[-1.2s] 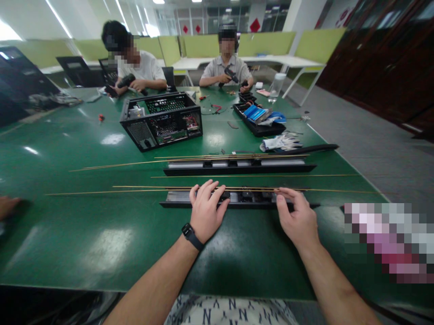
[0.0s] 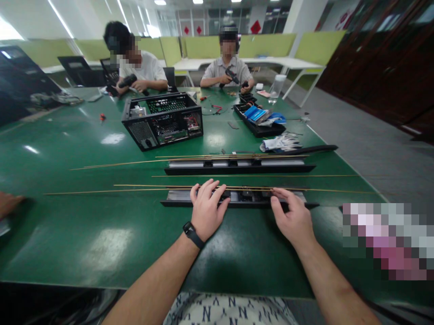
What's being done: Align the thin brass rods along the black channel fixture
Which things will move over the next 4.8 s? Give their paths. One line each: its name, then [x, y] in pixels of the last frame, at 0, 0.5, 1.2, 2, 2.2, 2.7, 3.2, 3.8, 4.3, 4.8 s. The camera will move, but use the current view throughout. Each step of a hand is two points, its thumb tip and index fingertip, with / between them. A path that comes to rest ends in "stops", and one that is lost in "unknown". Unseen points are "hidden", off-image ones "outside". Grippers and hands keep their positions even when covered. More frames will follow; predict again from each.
long thin brass rod: [210, 190] [209, 189] [215, 189] [222, 188] [218, 189] [219, 188] [220, 189] stops
right hand: [273, 198]/[274, 190] [272, 198]/[273, 190] [285, 194]/[283, 190] [286, 193]/[285, 189] [281, 194]/[281, 189] [291, 193]/[288, 190] stops

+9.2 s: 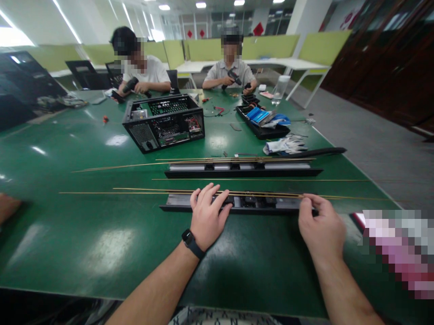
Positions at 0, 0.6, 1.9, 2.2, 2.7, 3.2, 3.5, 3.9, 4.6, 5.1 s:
right hand: [305, 200]/[302, 197] [294, 201]/[292, 197] [298, 200]/[298, 197] [300, 200]/[297, 197] [295, 201]/[296, 196] [303, 200]/[300, 197] [301, 200]/[300, 196] [307, 200]/[303, 197] [295, 201]/[293, 197] [295, 201]/[293, 197]

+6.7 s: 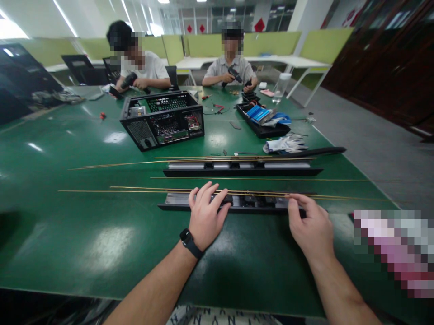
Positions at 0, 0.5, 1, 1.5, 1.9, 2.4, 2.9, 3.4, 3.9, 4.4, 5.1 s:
long thin brass rod: [224, 193] [229, 194] [229, 194] [232, 193] [233, 193] [233, 194] [232, 194] [231, 194] [235, 194] [230, 193] [229, 194]
right hand: [292, 200]/[289, 196] [306, 199]/[302, 196] [296, 200]/[295, 196] [299, 199]/[296, 196] [303, 198]/[301, 196] [300, 199]/[298, 196] [301, 199]/[298, 196] [295, 200]/[295, 196] [308, 198]/[308, 197] [299, 199]/[295, 197] [291, 201]/[288, 196]

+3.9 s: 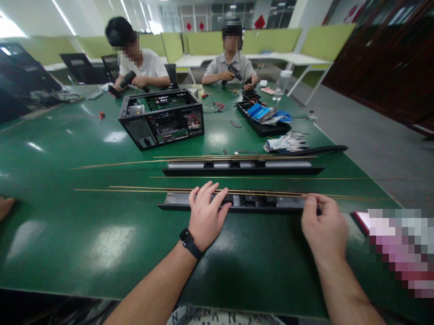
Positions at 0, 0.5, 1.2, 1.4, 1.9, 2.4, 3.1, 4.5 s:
long thin brass rod: [236, 193] [231, 193] [229, 193] [233, 194] [237, 193] [243, 194] [240, 193] [255, 194]
right hand: [310, 197]/[309, 196] [301, 199]/[296, 196] [292, 200]/[290, 195] [302, 199]/[299, 196] [295, 199]/[294, 195] [305, 198]/[304, 195] stops

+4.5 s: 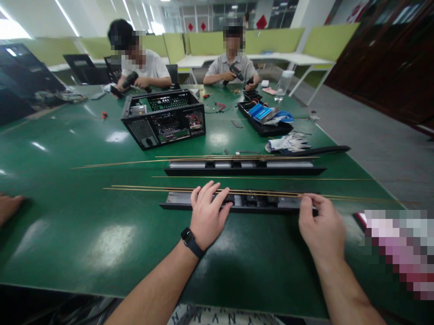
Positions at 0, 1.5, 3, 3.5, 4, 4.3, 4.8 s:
long thin brass rod: [256, 194] [269, 195] [280, 196] [284, 196] [289, 196] [287, 196] [292, 197]

